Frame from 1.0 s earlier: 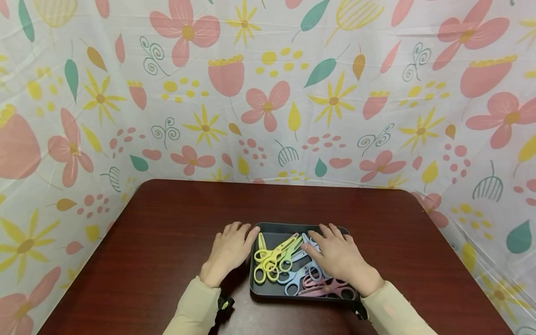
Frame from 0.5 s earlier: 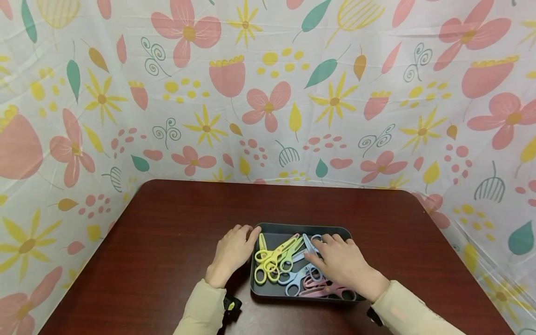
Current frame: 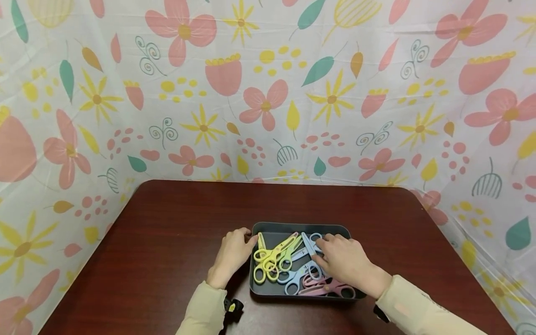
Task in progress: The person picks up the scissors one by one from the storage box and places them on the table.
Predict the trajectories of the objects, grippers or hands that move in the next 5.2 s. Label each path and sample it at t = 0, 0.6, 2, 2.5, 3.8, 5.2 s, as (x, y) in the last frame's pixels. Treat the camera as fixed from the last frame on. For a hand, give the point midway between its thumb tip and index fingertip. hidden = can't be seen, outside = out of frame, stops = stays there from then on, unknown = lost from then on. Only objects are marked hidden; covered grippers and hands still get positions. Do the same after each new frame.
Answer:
light blue scissors: (312, 249) (312, 253) (330, 231) (350, 211) (389, 203) (394, 206)
right hand: (323, 251) (326, 273) (353, 246) (368, 227) (403, 214) (410, 213)

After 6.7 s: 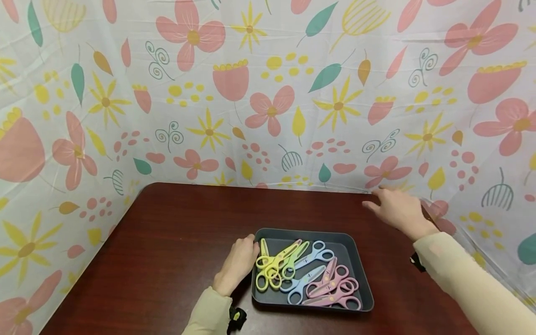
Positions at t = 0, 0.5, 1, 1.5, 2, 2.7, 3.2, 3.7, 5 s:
light blue scissors: (313, 256) (313, 256) (313, 256) (313, 256) (314, 257) (315, 257) (317, 255) (323, 250) (385, 197)
right hand: (377, 201) (345, 222) (331, 244) (328, 251) (329, 251) (331, 250) (334, 248) (341, 243) (403, 208)

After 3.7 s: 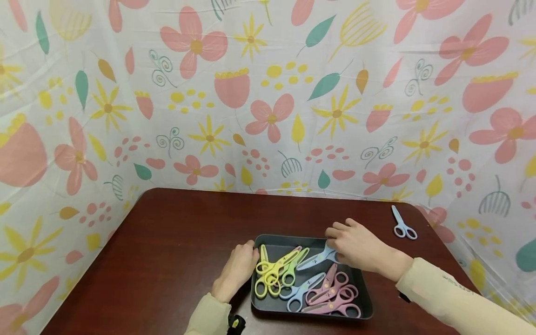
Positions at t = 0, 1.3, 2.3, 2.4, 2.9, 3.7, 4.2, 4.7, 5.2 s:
light blue scissors: (322, 257) (384, 203) (381, 214) (380, 214) (378, 218) stops
right hand: (341, 250) (402, 214) (395, 227) (393, 228) (391, 230) (391, 232) (391, 231) (392, 227) (382, 217)

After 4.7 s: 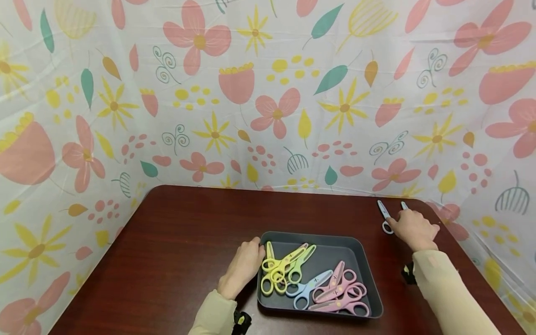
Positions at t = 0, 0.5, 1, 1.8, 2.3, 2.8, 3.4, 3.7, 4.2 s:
right hand: (401, 225) (392, 214) (391, 220) (351, 261) (358, 292) (365, 308) (363, 306) (365, 306) (369, 298)

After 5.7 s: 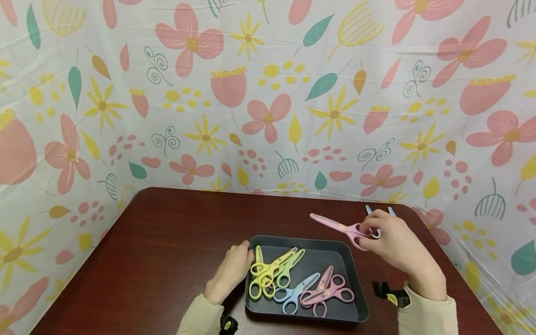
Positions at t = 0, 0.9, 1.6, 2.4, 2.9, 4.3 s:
pink scissors: (346, 230) (357, 216) (354, 218) (353, 216) (353, 219) (356, 223)
right hand: (367, 239) (372, 227) (368, 229) (368, 227) (366, 230) (372, 231)

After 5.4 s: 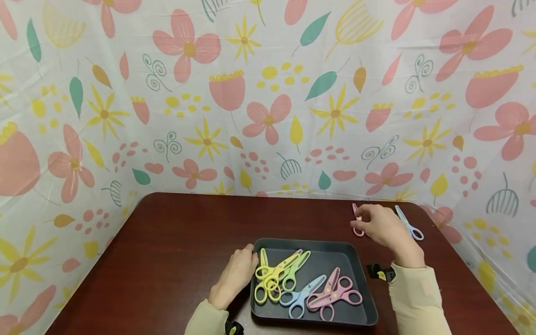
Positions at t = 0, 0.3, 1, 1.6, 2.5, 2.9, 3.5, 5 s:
pink scissors: (337, 296) (337, 296) (337, 296) (337, 296) (335, 298) (336, 297) (335, 298) (330, 252)
right hand: (361, 223) (352, 227) (348, 254) (351, 287) (352, 298) (353, 292) (358, 296) (354, 265)

